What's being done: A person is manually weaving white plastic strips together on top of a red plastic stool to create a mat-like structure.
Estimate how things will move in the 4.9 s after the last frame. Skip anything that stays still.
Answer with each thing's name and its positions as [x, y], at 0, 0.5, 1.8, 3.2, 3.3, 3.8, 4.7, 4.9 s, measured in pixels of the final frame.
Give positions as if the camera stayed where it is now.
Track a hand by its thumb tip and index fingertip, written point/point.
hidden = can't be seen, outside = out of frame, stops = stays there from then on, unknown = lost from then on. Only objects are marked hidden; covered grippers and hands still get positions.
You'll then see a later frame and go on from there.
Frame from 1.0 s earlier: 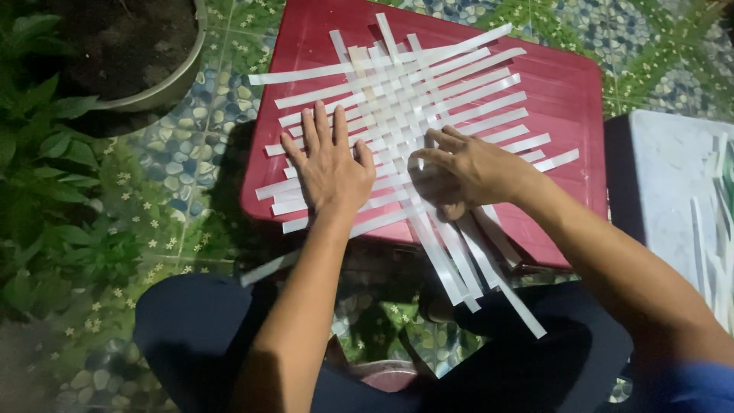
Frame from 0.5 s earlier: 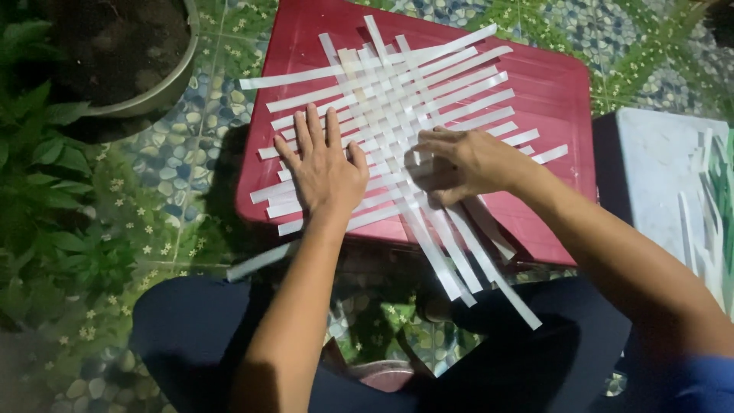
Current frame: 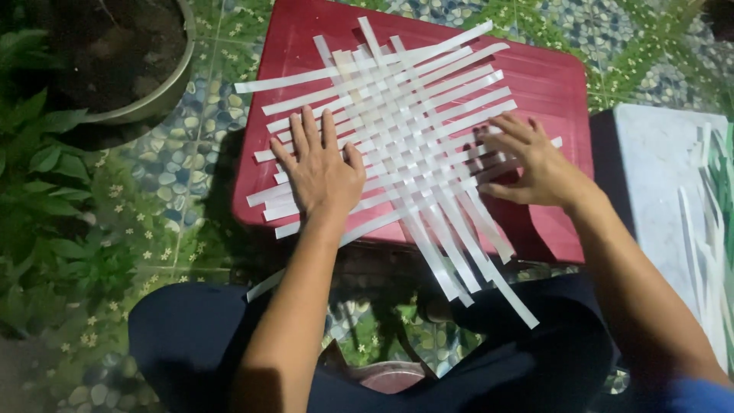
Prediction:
woven mat of white plastic strips: [396, 138] [396, 137] [393, 132] [387, 129] [387, 128] [385, 129] [424, 134] [430, 130]
left hand: [348, 146]/[326, 113] [352, 147]/[328, 114] [348, 147]/[326, 114] [345, 148]/[322, 115] [345, 148]/[322, 114] [346, 147]/[323, 113] [349, 193]/[323, 169] [352, 201]/[330, 171]
right hand: [482, 193]/[477, 141] [455, 173]/[454, 136] [412, 158]/[427, 137] [399, 151]/[417, 132] [401, 150]/[417, 133] [418, 156]/[431, 126] [491, 239]/[481, 216] [507, 211]/[500, 188]

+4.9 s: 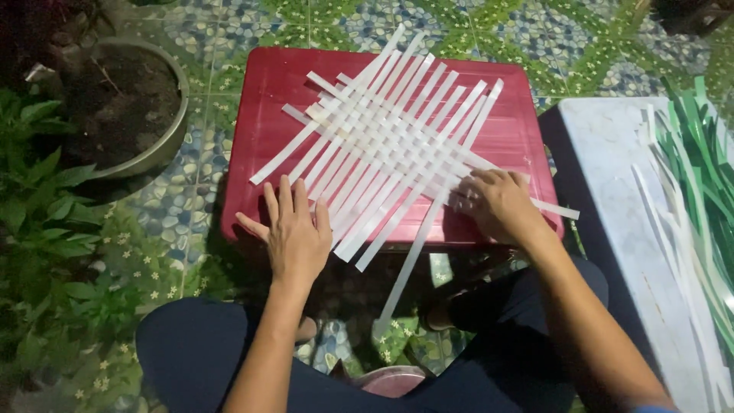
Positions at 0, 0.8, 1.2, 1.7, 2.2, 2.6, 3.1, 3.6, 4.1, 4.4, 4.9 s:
woven mat of white plastic strips: [384, 140] [359, 155] [359, 152] [366, 156] [361, 154] [360, 155] stops
left hand: [321, 207]/[301, 184] [334, 137]/[319, 99] [408, 171]/[419, 142] [414, 171]/[418, 146] [413, 170]/[417, 145] [412, 169]/[416, 144] [412, 169]/[415, 145] [409, 168]/[414, 143] [405, 168]/[413, 143] [406, 168]/[412, 144] [406, 169]/[400, 162]
right hand: [469, 203]/[459, 184] [393, 178]/[389, 138] [445, 194]/[457, 169] [458, 215]/[466, 200] [451, 202]/[448, 187] [449, 200]/[447, 183] [449, 138]/[444, 130] [429, 141]/[430, 133] [428, 147]/[434, 135] [423, 143]/[427, 132] [400, 121]/[388, 107]

